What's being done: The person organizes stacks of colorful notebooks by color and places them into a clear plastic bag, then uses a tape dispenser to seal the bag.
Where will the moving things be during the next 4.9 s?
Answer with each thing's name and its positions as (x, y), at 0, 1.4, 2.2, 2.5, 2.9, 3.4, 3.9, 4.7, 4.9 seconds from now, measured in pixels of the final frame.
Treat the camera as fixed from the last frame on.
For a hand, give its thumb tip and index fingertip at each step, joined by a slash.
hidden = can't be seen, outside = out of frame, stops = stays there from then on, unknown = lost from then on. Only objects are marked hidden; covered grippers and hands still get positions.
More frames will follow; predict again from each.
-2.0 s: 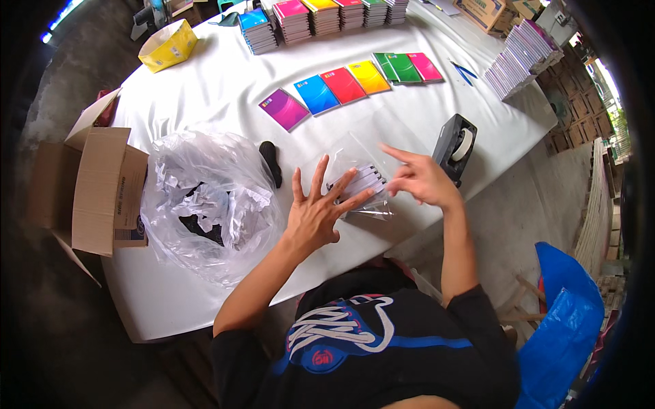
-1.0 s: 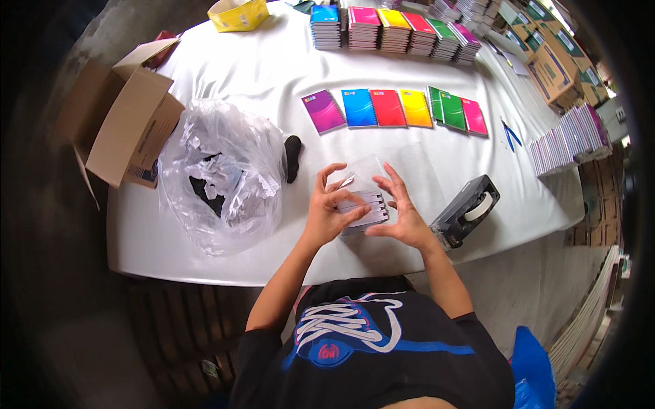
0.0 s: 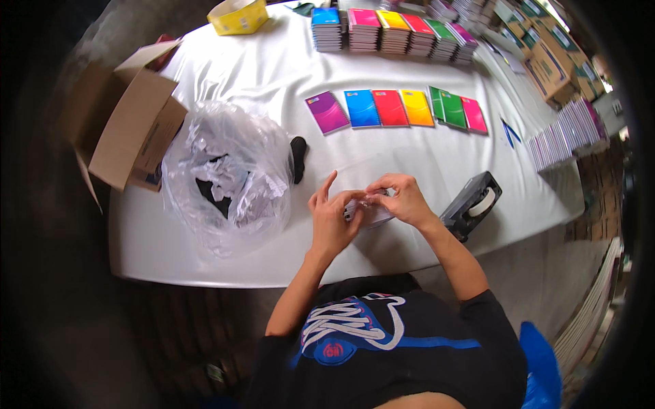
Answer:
plastic-wrapped notebook bundle with purple cover: (370, 210) (375, 210) (375, 210) (375, 211) (372, 213) (467, 213) (544, 209) (556, 182) (556, 182)
clear plastic wrapping sheet: hidden (363, 170) (363, 170) (363, 170) (363, 170) (363, 170) (363, 170) (405, 200) (401, 195)
left hand: (366, 210)/(356, 182) (368, 226)/(378, 208) (366, 227)/(357, 197) (363, 232)/(370, 208) (364, 237)/(370, 208) (406, 236)/(405, 189) (366, 230)/(340, 196) (373, 214)/(350, 188) (372, 212)/(360, 203)
right hand: (371, 199)/(369, 192) (458, 241)/(455, 234) (371, 213)/(365, 231) (369, 220)/(367, 237) (360, 247)/(365, 252) (489, 246)/(492, 205) (547, 216)/(546, 214) (551, 165)/(555, 157) (537, 160)/(537, 152)

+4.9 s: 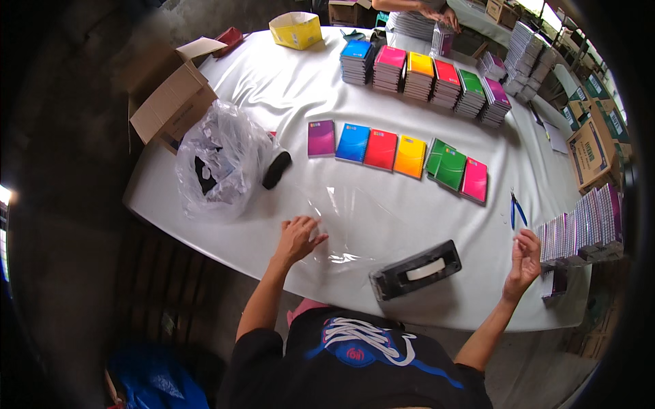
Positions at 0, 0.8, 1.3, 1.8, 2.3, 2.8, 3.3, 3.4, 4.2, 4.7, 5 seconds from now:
blue spiral notebook: (352, 142) (357, 153) (351, 161) (346, 157) stops
yellow spiral notebook: (410, 156) (410, 156) (410, 156) (410, 156) (419, 159) (372, 151) (320, 149) (325, 152) (356, 166) (359, 185) (359, 185)
green spiral notebooks: (445, 164) (445, 164) (445, 164) (445, 164) (446, 174) (444, 174) (443, 171) (443, 172) (386, 155) (364, 165) (361, 164)
clear plastic wrapping sheet: (343, 230) (336, 215) stops
left hand: (323, 238)/(317, 227) (344, 167)/(374, 150) (355, 155)/(341, 157) (349, 148)/(340, 137) (414, 168)/(407, 154) (380, 143)/(385, 150) (349, 165)/(343, 137) (339, 170)/(316, 140) (353, 172)/(351, 162) (351, 176)/(336, 156) (329, 154)/(315, 136)
right hand: (518, 245)/(521, 235) (386, 164)/(394, 141) (390, 144)/(395, 133) (420, 161)/(429, 135) (438, 183)/(444, 152) (438, 183)/(443, 154) (443, 172)/(444, 155) (444, 171)/(444, 157) (391, 147)/(379, 135) (360, 163)/(345, 127) (470, 177)/(499, 165)

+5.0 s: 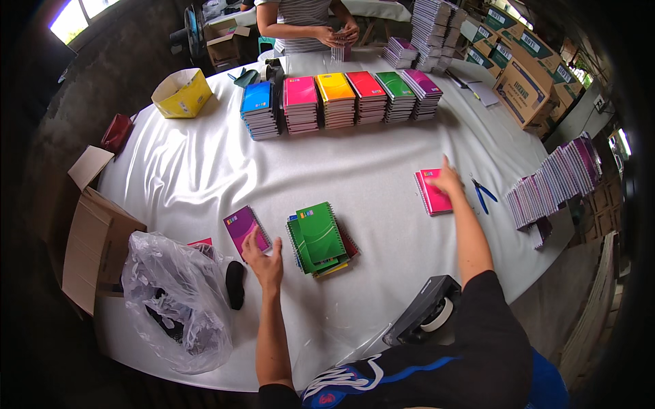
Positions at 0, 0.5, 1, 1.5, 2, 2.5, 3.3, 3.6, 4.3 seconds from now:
pink spiral notebooks: (435, 191) (394, 194) (297, 251) (276, 278) (276, 278) (302, 231) hidden hidden hidden
purple spiral notebook: (246, 231) (246, 231) (246, 231) (252, 230) (330, 247) (313, 239) (315, 231) (319, 237) (320, 238)
left hand: (278, 240)/(255, 227) (298, 229)/(288, 218) (307, 239)/(289, 227) (263, 236)/(230, 230) (311, 228)/(318, 217) (313, 229)/(306, 226) (328, 237)/(292, 206) (323, 251)/(289, 205) (326, 247)/(295, 209)
right hand: (425, 183)/(448, 156) (400, 195)/(401, 187) (331, 227)/(334, 207) (337, 223)/(345, 193) (317, 245)/(314, 184) (323, 233)/(320, 225) (317, 243)/(316, 204) (320, 246)/(323, 193) (321, 247)/(321, 204)

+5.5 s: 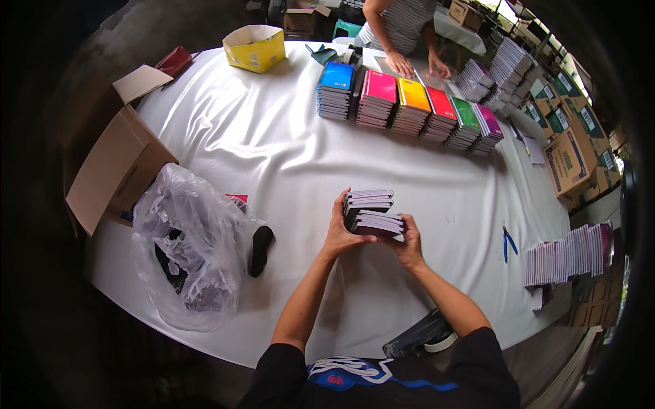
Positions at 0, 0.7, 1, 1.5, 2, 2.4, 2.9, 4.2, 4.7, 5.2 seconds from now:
left hand: (377, 240)/(347, 189) (356, 216)/(354, 193) (358, 212)/(359, 199) (348, 214)/(362, 202) (378, 238)/(361, 187) (374, 241)/(362, 189) (378, 241)/(357, 201) (364, 261)/(355, 219) (360, 271)/(359, 221) (375, 383)/(395, 339)
right hand: (379, 236)/(392, 219) (382, 233)/(394, 213) (385, 232)/(397, 217) (386, 247)/(381, 242) (382, 271)/(380, 260) (373, 246)/(393, 202) (370, 239)/(380, 210) (390, 308)/(429, 269) (374, 339)/(393, 341) (369, 395)/(445, 370)

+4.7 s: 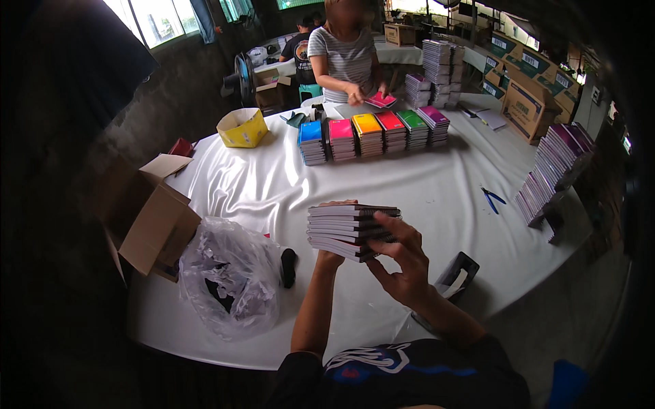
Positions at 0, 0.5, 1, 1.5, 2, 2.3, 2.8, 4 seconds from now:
blue spiral notebook: hidden hidden (397, 291) (405, 315) (393, 310) (397, 308) (377, 295) (362, 302)
clear plastic wrapping sheet: (362, 255) (362, 255) (362, 255) (362, 255) (362, 255) (347, 308) (356, 317) (353, 289)
left hand: (351, 231)/(343, 206) (381, 289)/(369, 236) (372, 311)/(372, 290) (368, 335)/(382, 348) (397, 322)/(369, 288) (349, 323)/(322, 306) (341, 327)/(319, 305) (334, 326)/(325, 295)
right hand: (369, 259)/(372, 242) (383, 305)/(408, 239) (449, 285)/(422, 239) (403, 337)/(395, 305) (391, 320)/(392, 295) (393, 315)/(394, 291) (376, 298)/(373, 293) (357, 308)/(363, 298)

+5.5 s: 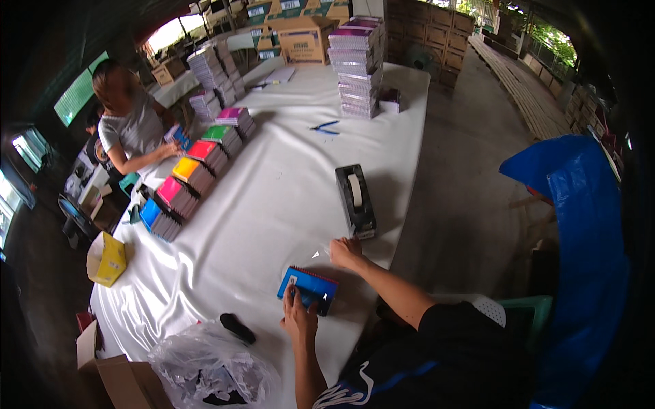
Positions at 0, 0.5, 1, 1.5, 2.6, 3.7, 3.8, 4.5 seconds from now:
clear plastic wrapping sheet: (315, 272) (295, 286) (296, 270) (271, 310) (271, 329) (265, 320) (263, 320) (270, 319)
left hand: (313, 306)/(293, 287) (309, 297)/(299, 279) (316, 306)/(300, 284) (321, 304)/(302, 286) (314, 289)/(303, 285) (320, 296)/(298, 283) stops
right hand: (331, 261)/(332, 245) (320, 304)/(308, 299) (268, 261)/(257, 254) (310, 285)/(286, 294) (316, 289)/(273, 288) (378, 228)/(379, 226) (379, 230)/(384, 226) (308, 293)/(287, 250)

